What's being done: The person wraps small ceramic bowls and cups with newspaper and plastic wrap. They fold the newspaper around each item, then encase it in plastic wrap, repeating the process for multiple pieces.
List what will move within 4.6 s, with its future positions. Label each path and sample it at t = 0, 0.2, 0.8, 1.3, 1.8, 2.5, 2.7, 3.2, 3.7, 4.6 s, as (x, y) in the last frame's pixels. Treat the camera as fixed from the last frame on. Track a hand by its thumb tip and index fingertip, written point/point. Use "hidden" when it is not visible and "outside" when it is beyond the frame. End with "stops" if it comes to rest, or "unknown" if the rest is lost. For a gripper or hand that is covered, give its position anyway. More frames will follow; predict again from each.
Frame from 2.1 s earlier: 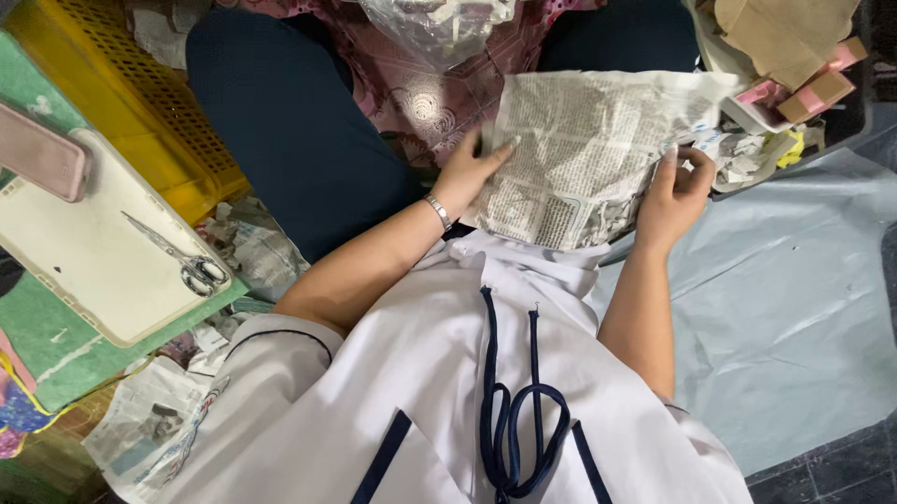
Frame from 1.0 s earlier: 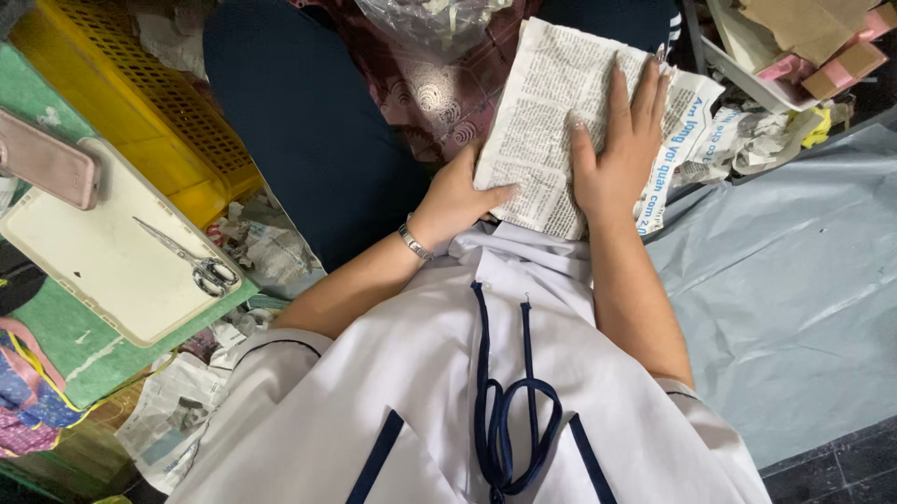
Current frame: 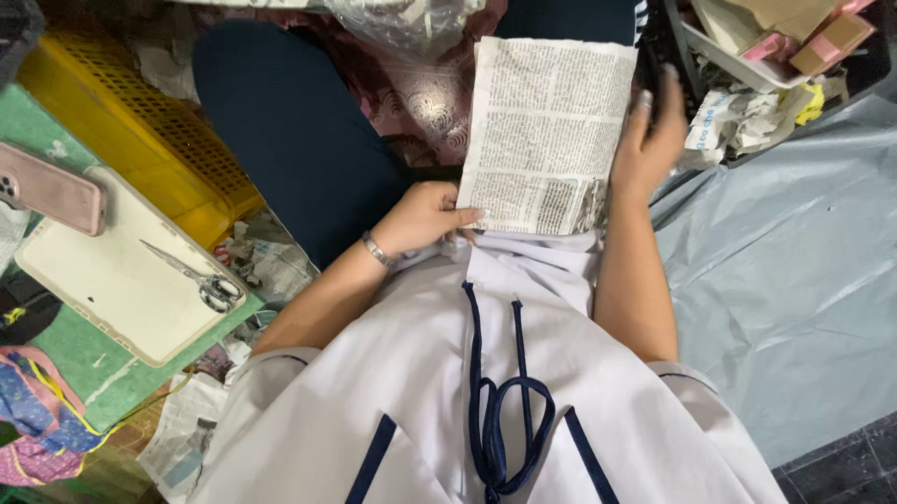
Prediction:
printed newspaper sheet: (547, 136) (550, 114) (533, 145) (545, 151) (561, 117) (552, 107) (559, 111) (556, 116) (567, 131) (580, 147)
left hand: (479, 214)/(480, 214) (486, 207)/(491, 209) (455, 155)/(424, 90) (457, 169)/(493, 171) (483, 117)/(468, 145) (583, 156)/(601, 114) (576, 154)/(597, 104) (550, 127)/(532, 60) (539, 124)/(490, 53) (547, 99)/(550, 74)
right hand: (648, 98)/(667, 74) (614, 175)/(651, 139) (577, 205)/(566, 177) (584, 209)/(567, 194) (611, 152)/(606, 149) (602, 137)/(628, 130) (588, 159)/(615, 130) (585, 125)/(608, 77) (599, 150)/(620, 126) (570, 253)/(549, 240)

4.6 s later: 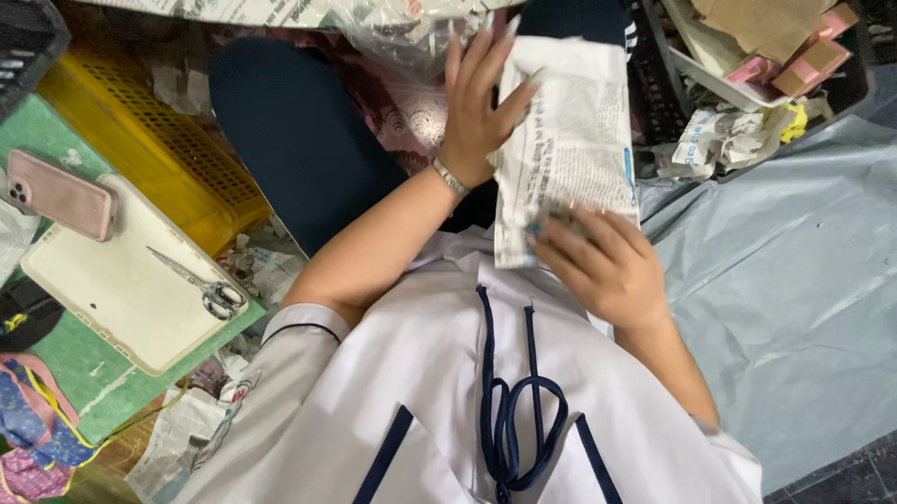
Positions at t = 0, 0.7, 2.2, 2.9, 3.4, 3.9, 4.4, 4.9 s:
printed newspaper sheet: (568, 147) (557, 141) (541, 71) outside outside outside outside outside
left hand: (538, 102)/(540, 76) (503, 168)/(539, 171) (514, 82)/(515, 63) outside outside outside outside outside
right hand: (558, 249)/(537, 235) (624, 195)/(598, 166) (564, 67)/outside outside outside outside outside outside

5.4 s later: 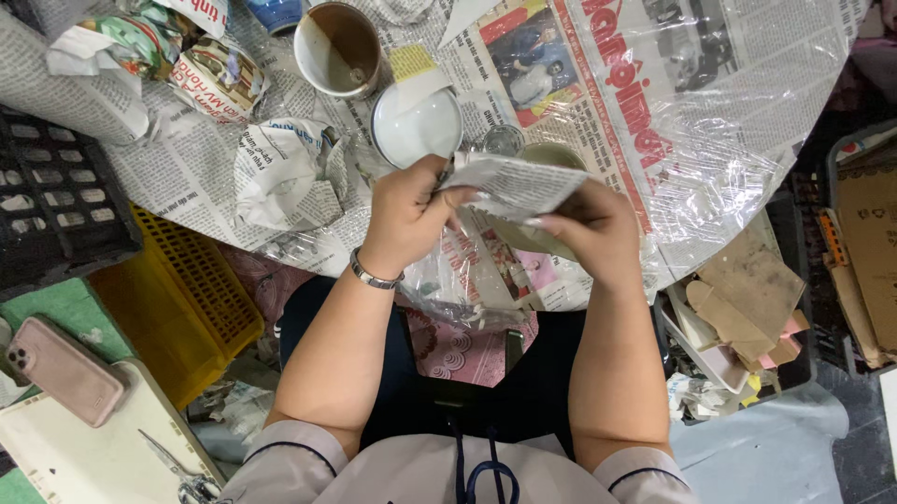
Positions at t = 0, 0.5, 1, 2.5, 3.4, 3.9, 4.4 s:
printed newspaper sheet: (516, 188) (470, 367) hidden hidden hidden hidden hidden
large crumpled newspaper bundle: hidden hidden hidden outside outside outside (687, 76)
left hand: (475, 189)/(467, 178) (321, 140)/(373, 141) (346, 144)/(386, 137) (446, 146)/(447, 141) (461, 155)/(459, 147) (457, 161)/(460, 153) (447, 169)/(448, 129)
right hand: (547, 217)/(554, 186) (518, 331)/(510, 313) (529, 199)/(538, 164) (495, 5)/outside outside outside (713, 136)/(701, 133)

